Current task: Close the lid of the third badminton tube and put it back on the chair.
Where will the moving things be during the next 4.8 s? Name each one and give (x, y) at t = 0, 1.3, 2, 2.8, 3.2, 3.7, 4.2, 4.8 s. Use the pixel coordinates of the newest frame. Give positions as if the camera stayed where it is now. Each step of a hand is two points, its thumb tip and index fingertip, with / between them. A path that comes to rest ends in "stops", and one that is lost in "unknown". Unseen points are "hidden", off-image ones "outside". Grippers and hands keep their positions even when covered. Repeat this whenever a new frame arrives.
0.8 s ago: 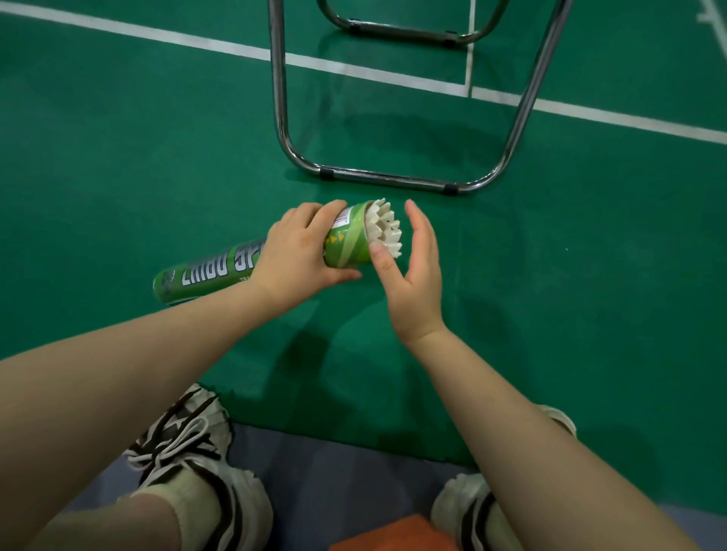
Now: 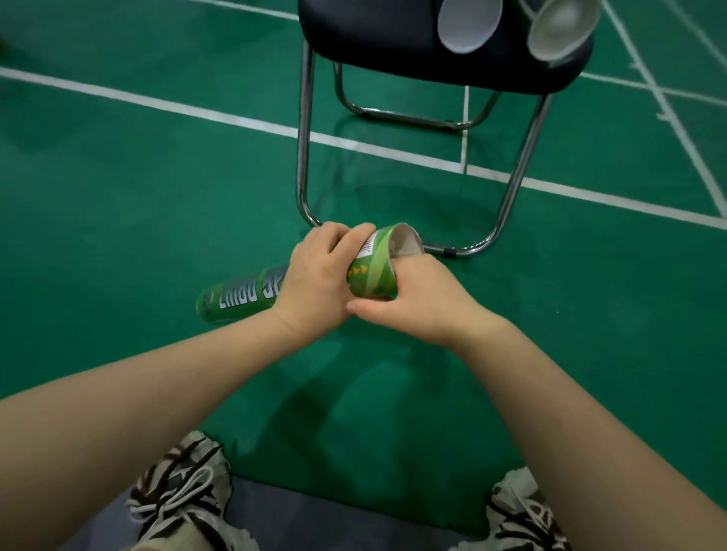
green badminton tube: (304, 282) (285, 102) (288, 99) (328, 141) (359, 225) (395, 275) (402, 274) (405, 282)
white feather shuttlecock: hidden hidden outside (339, 50) hidden hidden hidden hidden
white plastic tube lid: hidden outside outside outside (379, 114) (414, 172) (423, 183) (422, 199)
left hand: (374, 280)/(371, 225) (337, 17)/outside (329, 31)/outside (373, 98)/(331, 46) (408, 192)/(374, 145) (437, 235)/(407, 187) (443, 225)/(412, 135) (440, 232)/(424, 151)
right hand: (346, 300)/(359, 288) outside outside outside (359, 123)/(402, 119) (393, 173)/(406, 137) (407, 184)/(431, 134) (415, 194)/(416, 160)

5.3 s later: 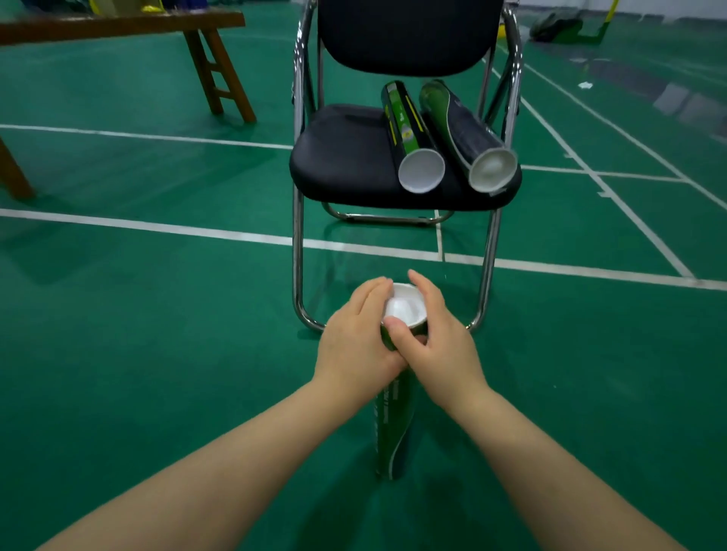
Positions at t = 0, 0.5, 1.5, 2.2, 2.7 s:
green badminton tube: (396, 393) (376, 395) (356, 97) (387, 129) (394, 119)
white plastic tube lid: (403, 307) (373, 324) (372, 179) (378, 188) (391, 170)
left hand: (410, 332)/(391, 278) (388, 400)/(358, 333) (345, 129)/(343, 63) (367, 178)/(378, 122) (371, 165)/(376, 161)
right hand: (384, 322)/(400, 267) (349, 351)/(374, 305) (344, 183)/(379, 110) (382, 207)/(382, 159) (382, 186)/(396, 143)

